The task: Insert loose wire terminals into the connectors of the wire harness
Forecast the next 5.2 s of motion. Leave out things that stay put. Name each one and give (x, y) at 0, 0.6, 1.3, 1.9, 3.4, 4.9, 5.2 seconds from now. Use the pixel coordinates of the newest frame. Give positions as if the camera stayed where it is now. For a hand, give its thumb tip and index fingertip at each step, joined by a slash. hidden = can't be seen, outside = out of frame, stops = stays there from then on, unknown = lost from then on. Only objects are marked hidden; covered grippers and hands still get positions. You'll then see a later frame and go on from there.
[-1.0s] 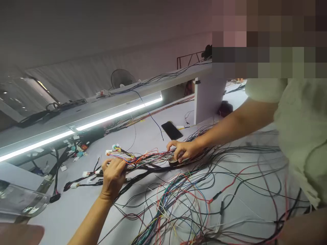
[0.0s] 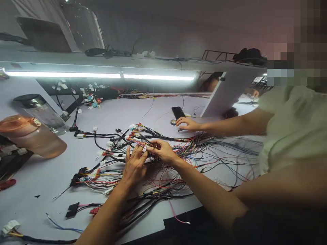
multicolored wire harness with connectors: (148, 160) (154, 156) (154, 157) (154, 161) (151, 163) (159, 158) (159, 158)
left hand: (143, 163)/(149, 151) (155, 159)/(156, 156) (134, 149)/(138, 144) (134, 150)/(139, 146) (134, 152)/(138, 148) (138, 148)/(141, 142) (149, 128)/(150, 126)
right hand: (146, 149)/(147, 144) (158, 132)/(156, 136) (165, 138)/(168, 132) (159, 181)/(156, 177) (159, 181)/(156, 180) (159, 182)/(155, 183) (153, 186)/(154, 183)

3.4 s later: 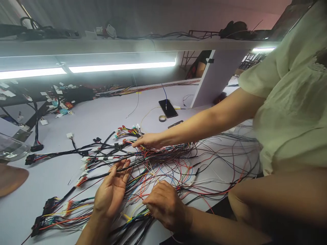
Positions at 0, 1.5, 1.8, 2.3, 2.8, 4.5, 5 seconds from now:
multicolored wire harness with connectors: (143, 170) (151, 163) stops
left hand: (116, 168)/(120, 163) (119, 164)/(123, 155) (127, 138)/(129, 135) (173, 190)/(171, 176) outside unknown
right hand: (148, 206)/(144, 205) (147, 208)/(143, 208) (143, 209)/(143, 206) (142, 218)/(138, 213) (146, 224)/(142, 222) outside outside

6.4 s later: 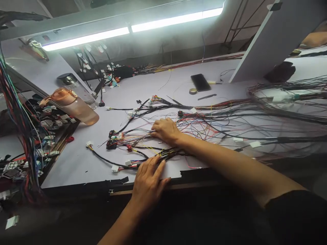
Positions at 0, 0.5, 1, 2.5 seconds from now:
multicolored wire harness with connectors: (171, 133) (168, 134) (168, 127) (175, 126)
left hand: (165, 176)/(165, 162) (164, 163)/(158, 148) (151, 170)/(147, 155) (142, 163)/(145, 153)
right hand: (151, 136)/(152, 132) (146, 141)/(145, 133) (145, 134)/(144, 124) (170, 126)/(168, 128)

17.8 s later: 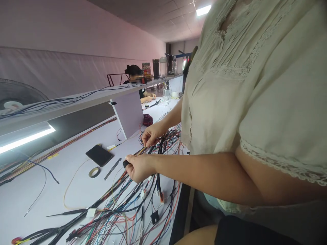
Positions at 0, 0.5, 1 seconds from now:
right hand: (122, 155)/(138, 156) (124, 150)/(131, 158) outside

